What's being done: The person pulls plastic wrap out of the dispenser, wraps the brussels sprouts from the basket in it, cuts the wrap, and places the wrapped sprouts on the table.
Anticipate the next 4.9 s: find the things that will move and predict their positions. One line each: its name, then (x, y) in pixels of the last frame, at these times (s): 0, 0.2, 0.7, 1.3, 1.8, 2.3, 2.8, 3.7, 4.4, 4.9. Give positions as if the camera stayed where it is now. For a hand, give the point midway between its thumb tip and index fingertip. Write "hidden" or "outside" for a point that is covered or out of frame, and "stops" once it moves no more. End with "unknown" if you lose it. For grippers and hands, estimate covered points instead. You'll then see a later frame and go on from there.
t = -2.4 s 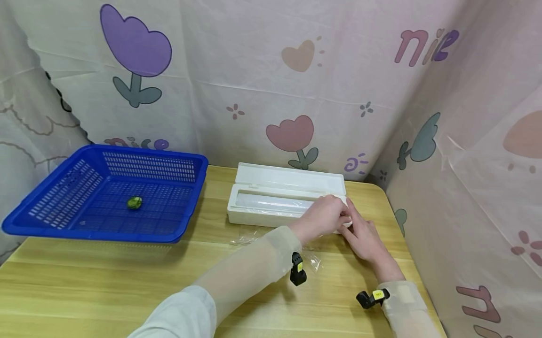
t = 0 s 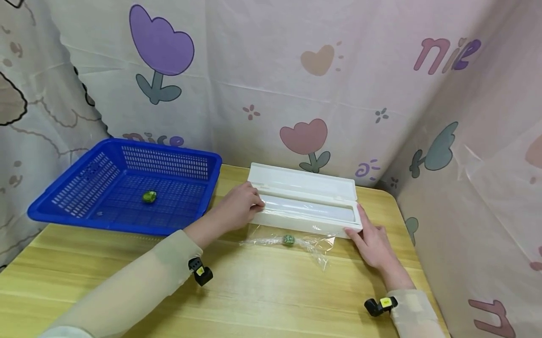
sheet of clear plastic wrap: (296, 243) (296, 243) (296, 243) (296, 240) (296, 245) (295, 250) (293, 253) (291, 244) (288, 254) (287, 246)
left hand: (257, 210) (249, 209) (250, 207) (250, 220) (243, 245) (244, 262) (246, 267) (286, 245) (281, 250) (283, 248)
right hand: (351, 217) (351, 217) (350, 218) (342, 236) (341, 263) (333, 271) (332, 269) (286, 247) stops

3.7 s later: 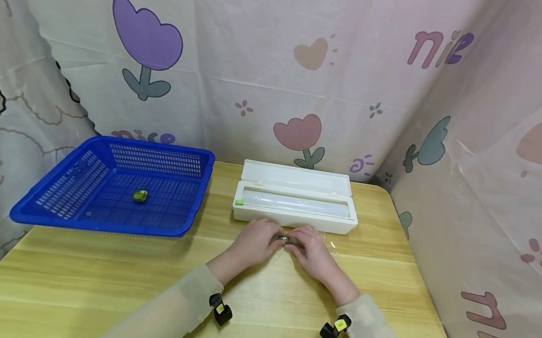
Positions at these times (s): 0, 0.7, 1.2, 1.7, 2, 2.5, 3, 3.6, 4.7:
brussels sprout: (285, 239) (282, 247) (281, 243) (282, 248) (282, 248) (277, 247) (279, 249) (276, 252) (276, 247)
sheet of clear plastic wrap: (286, 241) (283, 251) (281, 243) (283, 248) (282, 247) (278, 247) (283, 254) (277, 255) (279, 235)
left hand: (280, 242) (276, 248) (278, 246) (277, 248) (276, 248) (276, 251) (275, 252) (273, 255) (274, 244)
right hand: (280, 245) (278, 247) (277, 245) (277, 248) (276, 251) (275, 250) (279, 246) (272, 255) (272, 248)

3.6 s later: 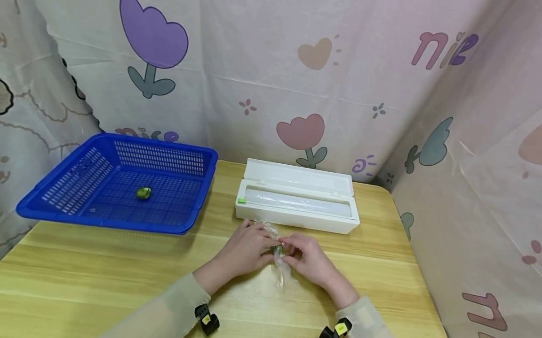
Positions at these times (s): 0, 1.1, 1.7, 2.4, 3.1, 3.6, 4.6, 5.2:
sheet of clear plastic wrap: (279, 253) (281, 234) (279, 236) (275, 242) (277, 240) (278, 239) (275, 251) (279, 249)
left hand: (275, 254) (276, 242) (274, 244) (273, 252) (274, 247) (274, 245) (270, 251) (274, 250)

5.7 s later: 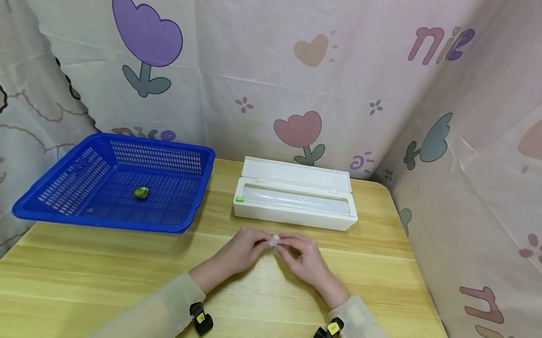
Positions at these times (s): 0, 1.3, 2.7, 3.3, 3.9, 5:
brussels sprout: (274, 241) (274, 244) (274, 243) (272, 246) (275, 246) (278, 253)
sheet of clear plastic wrap: (274, 241) (274, 244) (274, 243) (272, 245) (275, 246) (278, 253)
left hand: (271, 246) (267, 243) (267, 247) (263, 248) (268, 248) (273, 260)

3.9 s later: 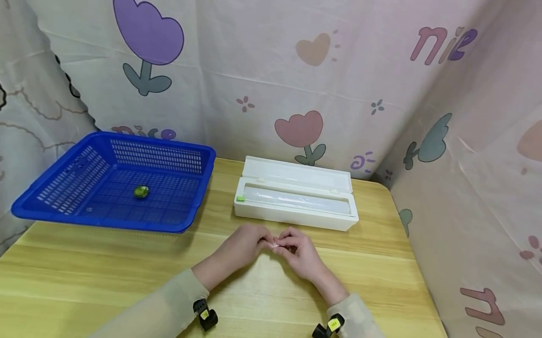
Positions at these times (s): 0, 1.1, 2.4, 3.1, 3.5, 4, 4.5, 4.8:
left hand: (268, 248) (273, 260) (270, 252) (271, 251) (263, 254) (257, 254) (272, 254) (273, 254)
right hand: (267, 252) (272, 251) (271, 255) (270, 252) (274, 255) (279, 256) (273, 258) (271, 255)

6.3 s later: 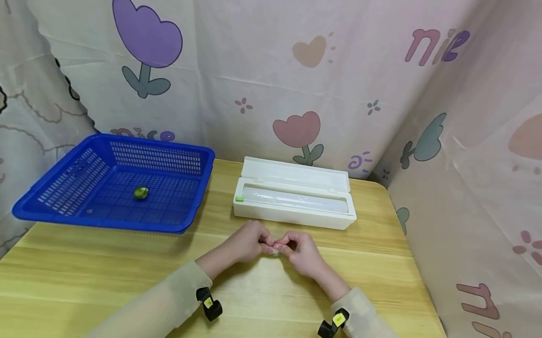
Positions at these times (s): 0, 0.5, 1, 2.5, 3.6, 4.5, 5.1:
brussels sprout: (276, 251) (276, 248) (279, 248) (375, 239) (377, 245) hidden hidden
sheet of clear plastic wrap: (276, 251) (276, 248) (279, 248) (375, 239) (377, 245) hidden hidden
left hand: (268, 254) (270, 253) (272, 252) (267, 253) (262, 234) (258, 199) (258, 198)
right hand: (270, 251) (269, 252) (268, 254) (371, 237) (367, 238) (329, 214) (321, 206)

